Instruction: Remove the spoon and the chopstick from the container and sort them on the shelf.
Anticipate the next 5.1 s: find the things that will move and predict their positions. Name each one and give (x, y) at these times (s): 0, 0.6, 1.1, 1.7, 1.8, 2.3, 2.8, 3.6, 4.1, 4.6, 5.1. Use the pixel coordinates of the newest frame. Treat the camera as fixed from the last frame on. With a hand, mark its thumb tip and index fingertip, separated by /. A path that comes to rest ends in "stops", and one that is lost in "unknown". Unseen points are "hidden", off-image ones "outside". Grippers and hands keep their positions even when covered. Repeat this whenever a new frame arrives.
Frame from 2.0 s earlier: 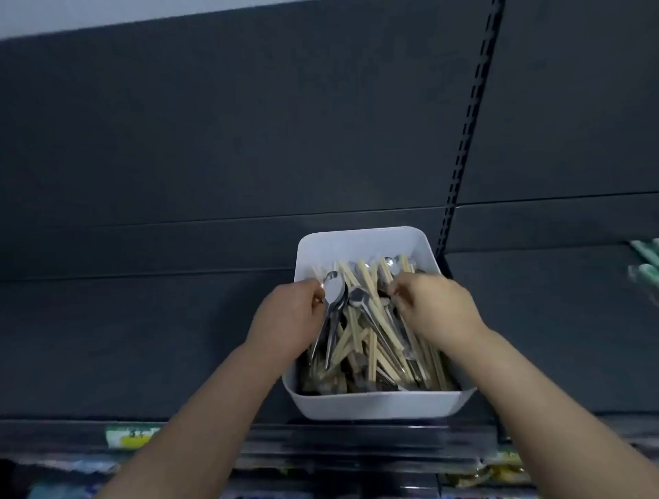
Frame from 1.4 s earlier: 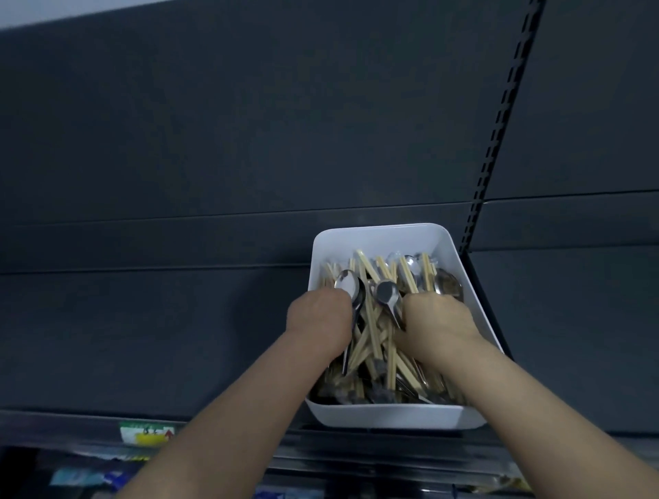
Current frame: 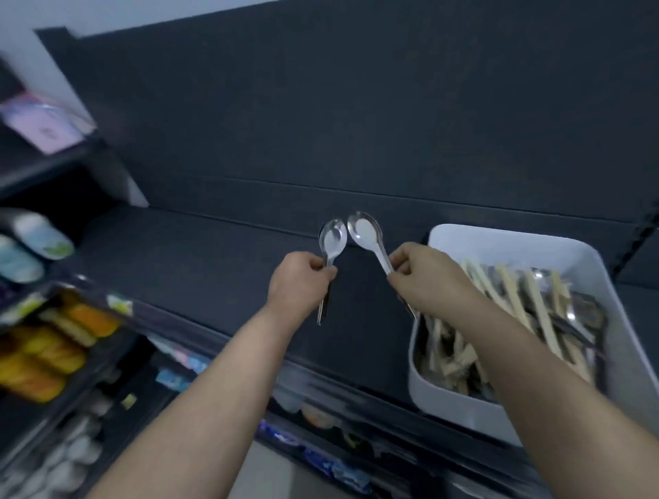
metal spoon: (329, 257) (104, 291) (125, 249) (140, 233) (132, 240) stops
metal spoon: (377, 250) (154, 275) (152, 237) (141, 251) stops
wrapped wooden chopsticks bunch: hidden hidden hidden hidden hidden hidden hidden hidden (471, 286) (487, 283) (294, 280)
wrapped wooden chopsticks bunch: hidden hidden hidden hidden hidden hidden hidden hidden (509, 303) (549, 299) (340, 287)
left hand: (331, 267)/(322, 284) (88, 297)/(87, 310) (111, 254)/(103, 261) (128, 228)/(128, 224) (143, 227)/(149, 226) (255, 266)/(265, 264) (428, 292)/(439, 294) (472, 282)/(480, 277) (465, 295)/(460, 294) (489, 296)/(478, 295) (305, 278)/(296, 280)
right hand: (393, 272)/(386, 269) (163, 285)/(165, 276) (157, 244)/(161, 235) (150, 238)/(151, 243) (169, 243)/(170, 246) (299, 289)/(306, 286) (506, 350)/(495, 335) (535, 317)/(535, 320) (509, 317)/(513, 312) (547, 300)/(540, 295) (339, 277)/(336, 276)

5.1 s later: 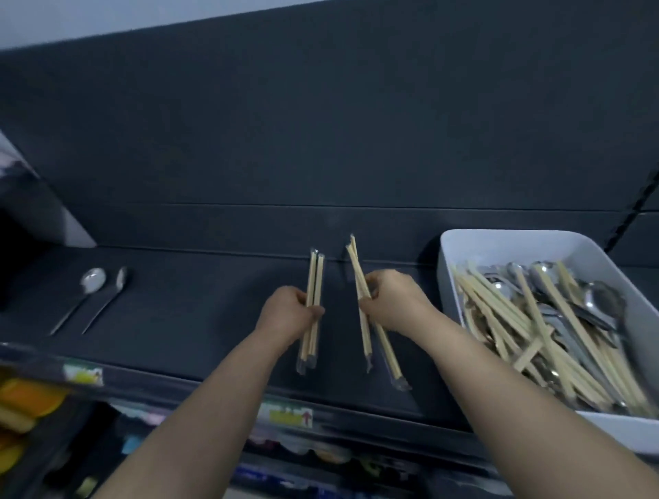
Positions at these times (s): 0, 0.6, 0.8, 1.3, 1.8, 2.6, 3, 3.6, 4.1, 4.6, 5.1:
wrapped wooden chopsticks bunch: (312, 310) (281, 319) stops
wrapped wooden chopsticks bunch: (369, 311) (311, 327) (311, 327) (311, 327) (311, 327) (311, 327) (311, 327) (311, 327) hidden hidden hidden
wrapped wooden chopsticks: hidden hidden hidden (520, 357) (525, 356) (495, 290) (474, 287) (302, 319) hidden hidden hidden
wrapped wooden chopsticks bunch: hidden hidden hidden (574, 313) (614, 312) (538, 307) (530, 299) (346, 315) (332, 323) stops
left hand: (323, 306)/(314, 310) (286, 308)/(289, 298) (336, 286)/(340, 280) (501, 296)/(505, 295) (547, 343)/(523, 330) (480, 297)/(481, 309) (476, 277)/(484, 276) (298, 293)/(295, 288) (344, 283)/(348, 283) (499, 281)/(502, 281) (501, 296)/(495, 294)
right hand: (366, 300)/(360, 299) (329, 309)/(330, 306) (392, 302)/(388, 300) (563, 326)/(564, 329) (621, 316)/(609, 303) (545, 325)/(539, 316) (536, 305)/(530, 293) (343, 314)/(346, 314) (372, 286)/(377, 286) (603, 329)/(583, 322) (562, 328)/(572, 321)

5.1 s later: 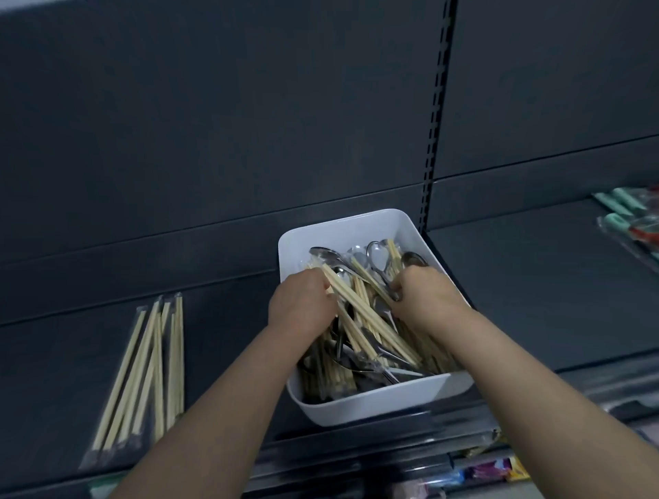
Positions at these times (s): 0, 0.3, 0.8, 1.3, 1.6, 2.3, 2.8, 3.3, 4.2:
wrapped wooden chopsticks: hidden (335, 299) (308, 287) (196, 323) (123, 371) hidden hidden hidden hidden
wrapped wooden chopsticks bunch: (391, 297) (401, 287) (371, 306) (213, 323) (163, 369) (139, 381) stops
wrapped wooden chopsticks: hidden hidden hidden hidden hidden hidden hidden (315, 283) (260, 283)
wrapped wooden chopsticks: hidden hidden hidden hidden hidden hidden (349, 306) (377, 307) (301, 289)
left hand: (327, 289)/(326, 288) (355, 298)/(341, 295) (308, 271)/(295, 253) (196, 304)/(193, 298) (120, 358)/(122, 345) (181, 316)/(193, 309) (291, 288)/(301, 285) (330, 297)/(327, 300) (258, 281)/(247, 263)
right hand: (382, 304)/(393, 294) (396, 294)/(400, 280) (375, 300)/(373, 300) (236, 307)/(236, 296) (192, 351)/(197, 334) (234, 320)/(226, 321) (380, 311)/(369, 308) (381, 305)/(380, 301) (300, 273)/(294, 246)

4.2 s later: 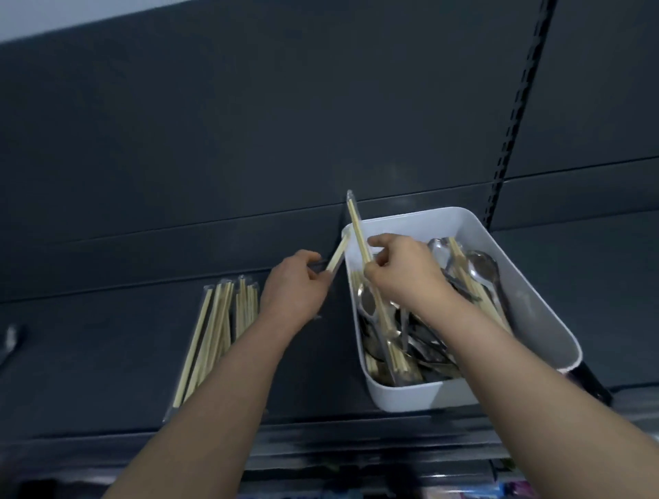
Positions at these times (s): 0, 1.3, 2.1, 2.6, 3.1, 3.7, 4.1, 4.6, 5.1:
wrapped wooden chopsticks: (372, 278) (233, 340) stops
metal spoon: hidden (397, 298) (406, 288) (403, 256) (385, 259) (404, 255) (407, 265) (373, 299) (373, 299)
metal spoons: hidden (479, 279) (467, 274) (456, 258) (415, 304) (436, 267) (457, 301) (470, 261) (466, 268)
left hand: (330, 266)/(319, 249) (372, 278)/(381, 278) (408, 311)/(399, 310) (388, 284)/(385, 293) (378, 287)/(370, 303) (394, 285)/(389, 296) (392, 295)/(388, 307) (427, 311)/(421, 315) (441, 320)/(423, 316)
right hand: (373, 261)/(366, 236) (487, 312)/(480, 304) (494, 290)/(483, 285) (479, 277)/(467, 262) (418, 320)/(436, 319) (431, 296)/(440, 293) (452, 335)/(473, 322) (486, 272)/(482, 275) (484, 278)/(469, 275)

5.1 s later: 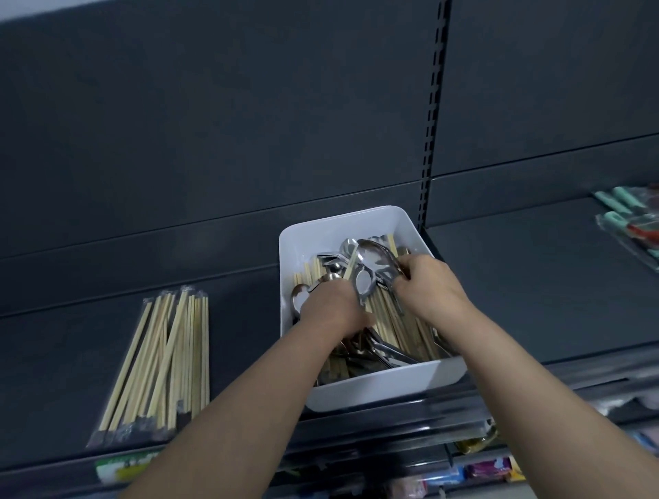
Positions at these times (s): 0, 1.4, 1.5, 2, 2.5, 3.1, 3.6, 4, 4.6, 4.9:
metal spoon: (362, 290) (119, 342) (47, 380) outside outside outside outside hidden hidden hidden
metal spoons: (389, 264) (153, 327) (85, 362) outside outside outside outside hidden hidden hidden
wrapped wooden chopsticks: (348, 272) (348, 272) (348, 272) (348, 272) (348, 272) (348, 272) (348, 272) (348, 272) (346, 284) (328, 266)
left hand: (371, 316)/(353, 314) (72, 378)/(91, 346) outside/(11, 395) outside outside outside (34, 411)/(63, 392) (226, 324)/(240, 308) (334, 296)/(329, 292) (319, 277)/(320, 279)
right hand: (404, 273)/(394, 271) (175, 331)/(167, 344) (113, 368)/(104, 379) outside outside outside (90, 407)/(104, 395) (304, 314)/(307, 297) (410, 293)/(393, 290) (381, 305)/(384, 303)

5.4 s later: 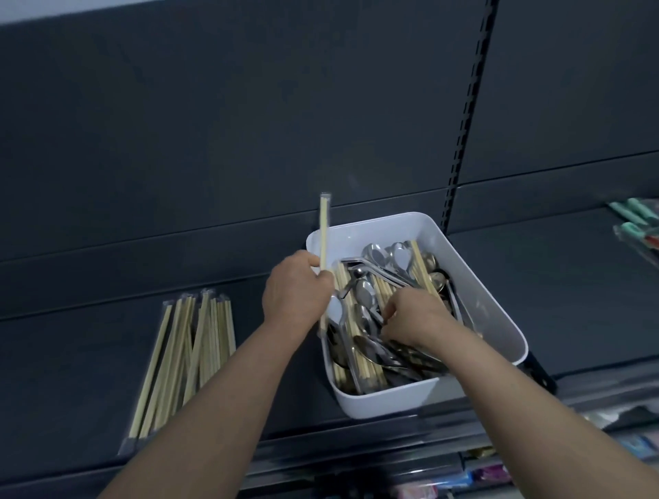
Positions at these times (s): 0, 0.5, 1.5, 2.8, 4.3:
wrapped wooden chopsticks: (323, 264) (247, 338) (258, 333) (258, 333) hidden
bunch of metal spoons: hidden hidden (367, 288) (374, 292) outside
bunch of metal spoons: (372, 307) (360, 312) (405, 292) (416, 271) outside
left hand: (321, 270)/(322, 264) (249, 332)/(244, 329) (350, 286)/(358, 287) (359, 302)/(359, 308) outside
right hand: (384, 329)/(386, 322) (371, 317)/(371, 319) (437, 304)/(421, 302) (434, 295)/(429, 295) outside

